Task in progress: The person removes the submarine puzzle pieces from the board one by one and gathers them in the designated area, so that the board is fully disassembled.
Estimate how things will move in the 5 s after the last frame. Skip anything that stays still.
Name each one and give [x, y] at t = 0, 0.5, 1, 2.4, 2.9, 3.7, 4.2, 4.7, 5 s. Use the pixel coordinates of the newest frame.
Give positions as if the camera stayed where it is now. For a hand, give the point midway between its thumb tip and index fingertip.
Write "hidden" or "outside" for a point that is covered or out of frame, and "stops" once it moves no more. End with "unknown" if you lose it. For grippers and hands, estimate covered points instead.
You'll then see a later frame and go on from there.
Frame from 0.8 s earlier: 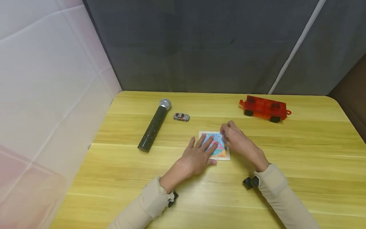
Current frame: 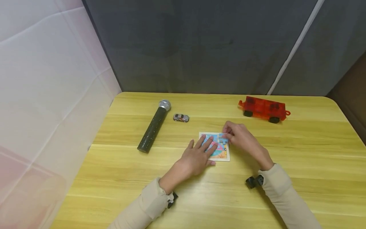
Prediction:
light blue corner puzzle piece: [224, 137] [235, 136] [253, 137] hidden [263, 137] stops
blue edge puzzle piece: [214, 137] [214, 137] [214, 137] [214, 137] [214, 137] [213, 138] [222, 136] [235, 135] [245, 137]
right hand: [215, 134] [226, 132] [244, 133] [234, 132] [211, 137] [207, 135] [217, 134] [229, 132] [238, 134]

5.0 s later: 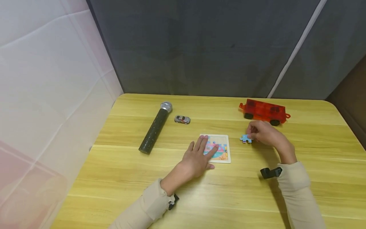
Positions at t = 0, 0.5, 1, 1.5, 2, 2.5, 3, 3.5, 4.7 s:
blue and pink corner puzzle piece: [209, 139] [209, 139] [209, 139] [209, 139] [209, 139] [205, 139] [208, 139] [217, 136] [237, 135]
right hand: [239, 135] [244, 134] [243, 134] [216, 134] [201, 139] [200, 138] [199, 137] [208, 133] [229, 132]

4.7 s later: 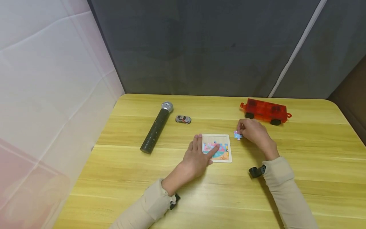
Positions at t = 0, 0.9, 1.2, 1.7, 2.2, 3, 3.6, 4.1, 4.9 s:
pink and blue puzzle piece with dark spot: [224, 148] [224, 148] [224, 148] [224, 149] [224, 149] [252, 153] [266, 153] [267, 153] [270, 152]
right hand: [230, 132] [216, 147] [216, 147] [216, 147] [216, 145] [244, 150] [258, 149] unknown

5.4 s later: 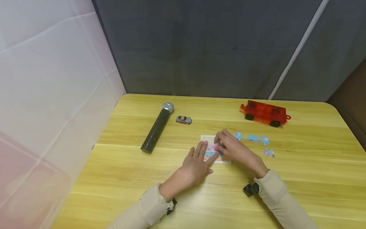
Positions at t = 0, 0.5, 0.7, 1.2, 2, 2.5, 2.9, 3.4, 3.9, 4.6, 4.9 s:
pink center puzzle piece: [216, 148] [216, 147] [218, 146] [223, 144] [250, 152] [255, 150] stops
pale pink and blue edge puzzle piece: [209, 148] [209, 148] [209, 148] [209, 148] [209, 148] [209, 148] [209, 148] [209, 148] [208, 148] [218, 147] [222, 147]
right hand: [208, 146] [207, 143] [208, 142] [215, 140] [239, 145] [246, 144] [242, 141] [202, 146] [202, 144] [211, 145] [216, 144]

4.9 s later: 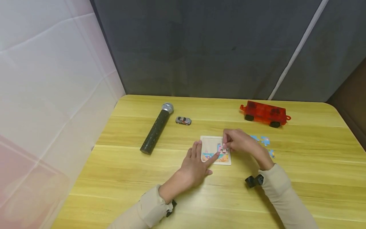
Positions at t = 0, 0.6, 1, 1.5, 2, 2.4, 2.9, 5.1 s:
pale pink and blue edge puzzle piece: [222, 148] [238, 149] [244, 147] stops
orange corner puzzle piece: [224, 158] [224, 158] [224, 158] [224, 158] [224, 158] [223, 158] [224, 157] [272, 165]
right hand: [215, 145] [230, 146] [236, 144] [230, 146] [211, 156] [214, 156] [214, 153] unknown

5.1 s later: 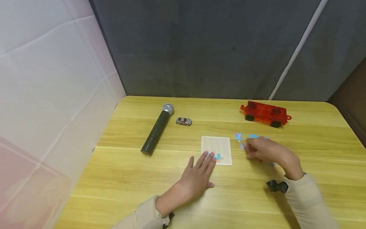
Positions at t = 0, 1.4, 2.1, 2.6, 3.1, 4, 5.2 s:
teal and orange edge puzzle piece: [218, 158] [223, 153] [241, 160] [255, 161] stops
blue and orange corner puzzle piece: [208, 155] [208, 155] [208, 155] [208, 155] [208, 155] [208, 158] [243, 158]

